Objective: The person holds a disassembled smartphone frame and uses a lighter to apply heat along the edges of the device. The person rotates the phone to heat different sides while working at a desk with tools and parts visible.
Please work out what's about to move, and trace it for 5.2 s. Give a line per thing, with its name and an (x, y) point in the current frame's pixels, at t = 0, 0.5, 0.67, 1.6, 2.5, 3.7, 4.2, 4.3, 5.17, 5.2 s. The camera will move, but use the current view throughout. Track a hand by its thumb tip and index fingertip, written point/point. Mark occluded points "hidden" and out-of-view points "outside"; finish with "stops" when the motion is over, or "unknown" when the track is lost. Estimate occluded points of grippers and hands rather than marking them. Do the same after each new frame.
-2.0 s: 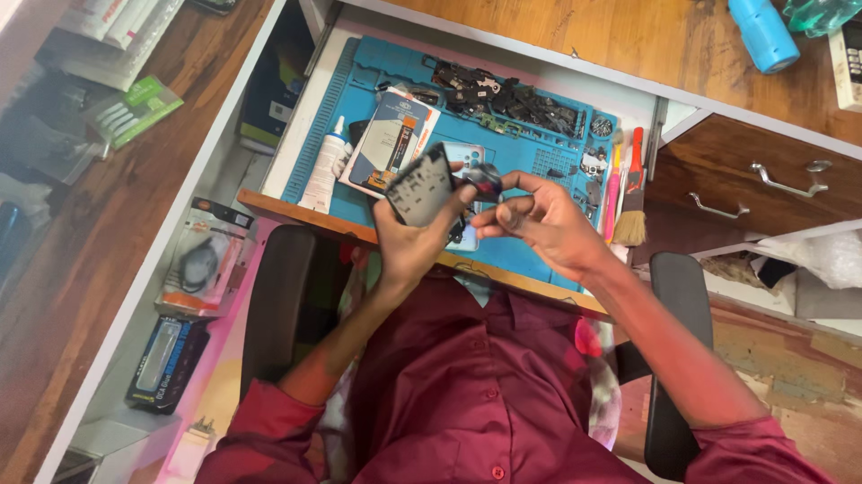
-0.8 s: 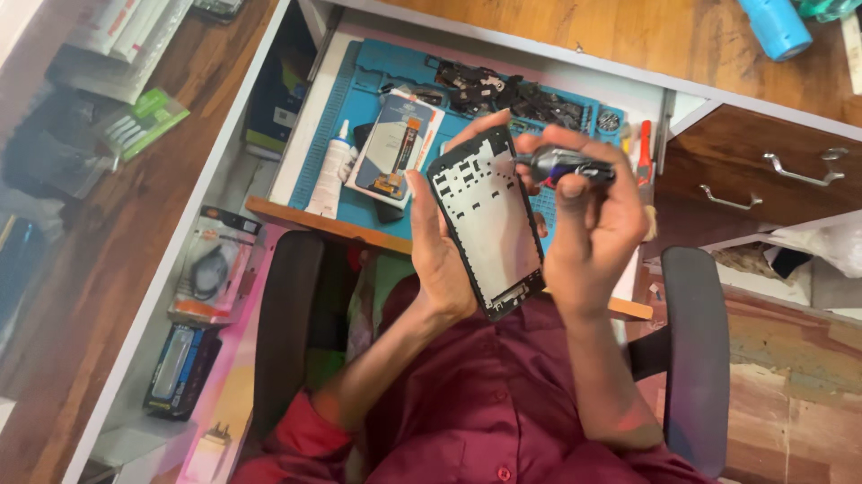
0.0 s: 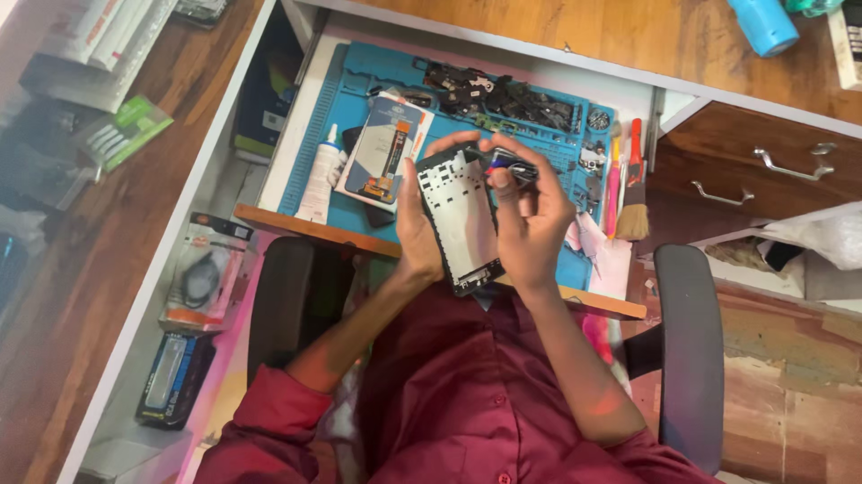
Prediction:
black and silver smartphone frame: (461, 219) (451, 215) (457, 227) (453, 275) (429, 270) (417, 230) (414, 224) (417, 223) (424, 218) (425, 218)
black glue tube with nozzle: (512, 165) (529, 151) (518, 148) (539, 260) (517, 243) (479, 178) (462, 173) stops
crumpled stained white tissue: (338, 165) (338, 165) (338, 165) (338, 165) (302, 178) (485, 155) (479, 169) (479, 161) (463, 155) (463, 154)
left hand: (400, 157)/(469, 140) (469, 196)/(479, 160) (470, 212)/(481, 173) (465, 284)/(510, 269) (426, 262)/(494, 250) (424, 201)/(463, 182) (441, 203)/(453, 158) (443, 202)/(450, 155) (462, 206)/(458, 161) (463, 206)/(459, 162)
right hand: (494, 169)/(501, 137) (558, 164)/(527, 134) (546, 153)/(506, 149) (427, 144)/(425, 125) (311, 185)/(311, 176) (494, 156)/(498, 126) (497, 158)/(501, 146) (495, 151)/(500, 138) (487, 160)/(488, 145) (487, 161)/(488, 146)

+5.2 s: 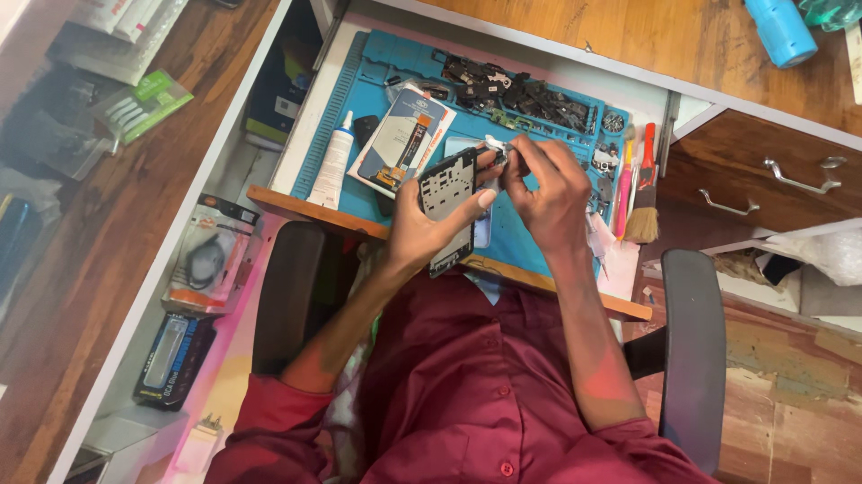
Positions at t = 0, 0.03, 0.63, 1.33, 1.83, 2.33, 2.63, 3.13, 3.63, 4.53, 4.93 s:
black and silver smartphone frame: (448, 208) (449, 209) (427, 205) (432, 218) (445, 229) (451, 230) (457, 232) (468, 242) stops
black glue tube with nozzle: (490, 161) (490, 162) (471, 156) (484, 165) (497, 172) (563, 160) (519, 170) (509, 187) (503, 183) (494, 186) (493, 187)
crumpled stained white tissue: (496, 147) (496, 145) (600, 160) (590, 163) stops
left hand: (489, 198)/(486, 153) (490, 198)/(487, 154) (444, 182)/(444, 130) (407, 159)/(455, 145) (440, 193)/(484, 168) (434, 177)/(493, 156) (403, 164)/(476, 141) (413, 180)/(484, 177) (417, 182)/(482, 173) (418, 186)/(469, 184) (419, 187)/(470, 189)
right hand: (514, 154)/(517, 139) (513, 155)/(516, 140) (623, 142)/(609, 143) (593, 167)/(609, 144) (496, 198)/(504, 167) (579, 172)/(574, 146) (528, 185)/(518, 155) (500, 189)/(499, 171) (490, 184)/(497, 161) (484, 184)/(486, 163) (489, 187)/(489, 165)

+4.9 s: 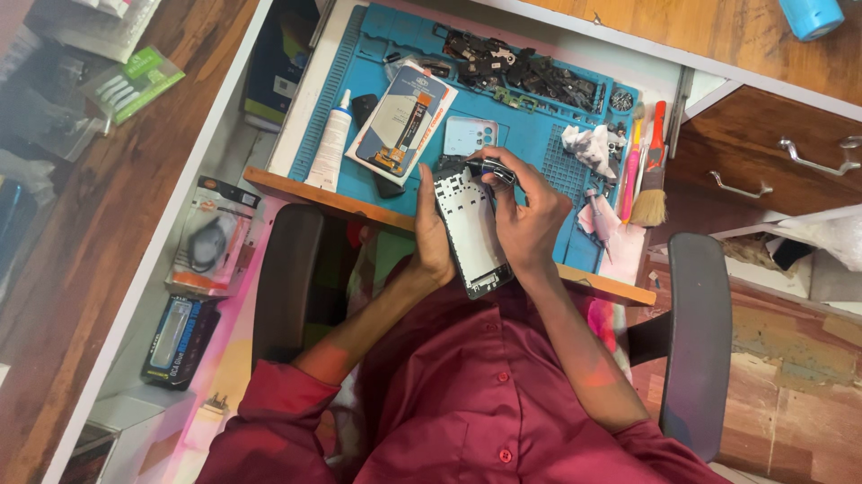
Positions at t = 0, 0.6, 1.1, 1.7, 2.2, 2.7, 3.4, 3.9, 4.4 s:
black and silver smartphone frame: (470, 227) (468, 230) (519, 181) (524, 144) (518, 147) (514, 147) (507, 149) stops
black glue tube with nozzle: (494, 169) (538, 165) (661, 76) (673, 32) (637, 56) (631, 53) (631, 47) (617, 53) (633, 49)
left hand: (418, 170)/(471, 172) (404, 165)/(484, 146) (427, 71)/(552, 58) (424, 20)/(575, 3) (415, 38)/(564, 13) (416, 37)/(560, 14) (408, 35)/(551, 13) stops
right hand: (490, 170)/(491, 146) (521, 161)/(521, 140) (639, 83)/(630, 40) (646, 34)/outside (606, 45)/outside (602, 29)/outside (603, 24)/outside (580, 28)/outside (589, 26)/outside

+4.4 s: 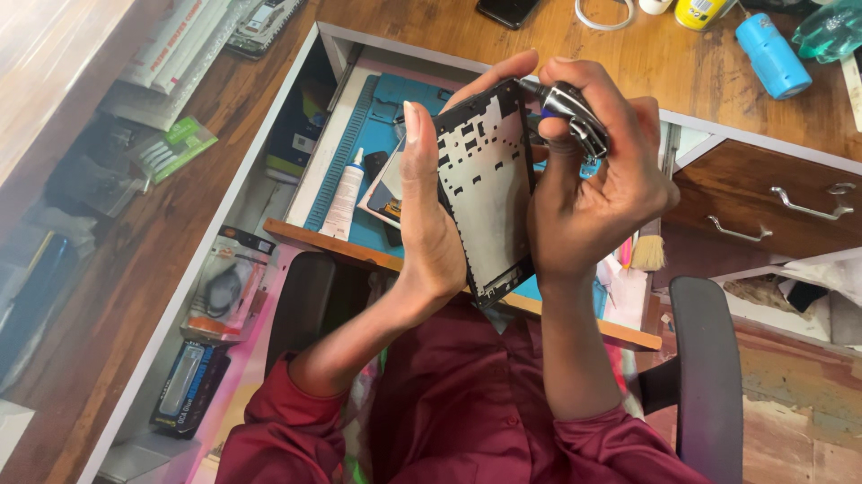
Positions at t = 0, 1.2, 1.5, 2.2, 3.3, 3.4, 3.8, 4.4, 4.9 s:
black and silver smartphone frame: (485, 191) (423, 146) (404, 155) (530, 190) (482, 148) (480, 151) (477, 154) stops
black glue tube with nozzle: (572, 116) (566, 98) (560, 108) (730, 76) (447, 186) (446, 187) (445, 191) (448, 199) (449, 198)
left hand: (399, 111)/(510, 91) (304, 207)/(283, 60) (317, 263)/(237, 94) (423, 84)/(567, 105) (385, 87)/(498, 48) (384, 81)/(498, 58) (378, 90)/(493, 64) stops
right hand: (536, 101)/(565, 70) (584, 100)/(549, 71) (600, 113)/(560, 66) (768, 97)/(751, 54) (430, 177)/(431, 136) (429, 178)/(431, 136) (443, 187)/(430, 140) (440, 188)/(429, 144) (431, 181)/(432, 143)

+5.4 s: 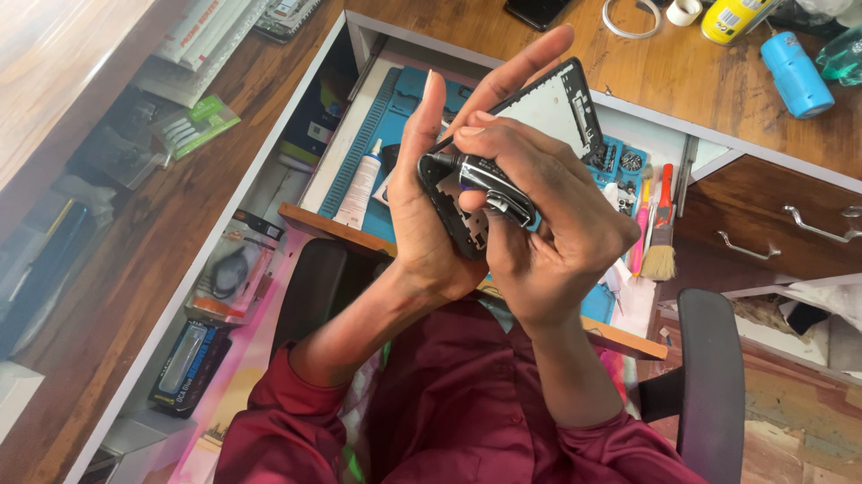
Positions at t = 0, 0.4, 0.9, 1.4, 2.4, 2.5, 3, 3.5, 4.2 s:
black glue tube with nozzle: (492, 187) (496, 180) (502, 177) (502, 177) (506, 172) (505, 171) (514, 162) (510, 167) (515, 161)
right hand: (477, 168)/(483, 128) (485, 169)/(486, 126) (491, 169)/(493, 120) (491, 165)/(494, 121) (504, 161)/(498, 114) (500, 162)/(497, 115) (508, 159)/(506, 110) (508, 164)/(503, 114) (513, 159)/(510, 106)

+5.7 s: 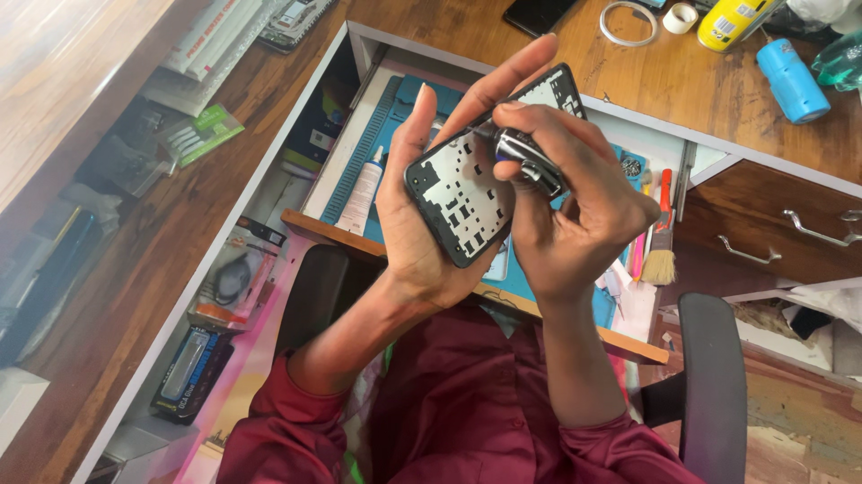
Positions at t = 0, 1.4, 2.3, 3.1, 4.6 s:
black glue tube with nozzle: (527, 159) (532, 153) (535, 147) (544, 141) (545, 142)
left hand: (415, 93)/(535, 59) (411, 89)/(526, 70) (410, 98)/(523, 73) (410, 93)/(520, 74) (407, 96)/(510, 62)
right hand: (504, 145)/(519, 107) (510, 144)/(525, 108) (509, 133)/(526, 108) (515, 129)/(538, 98) (520, 125)/(538, 105)

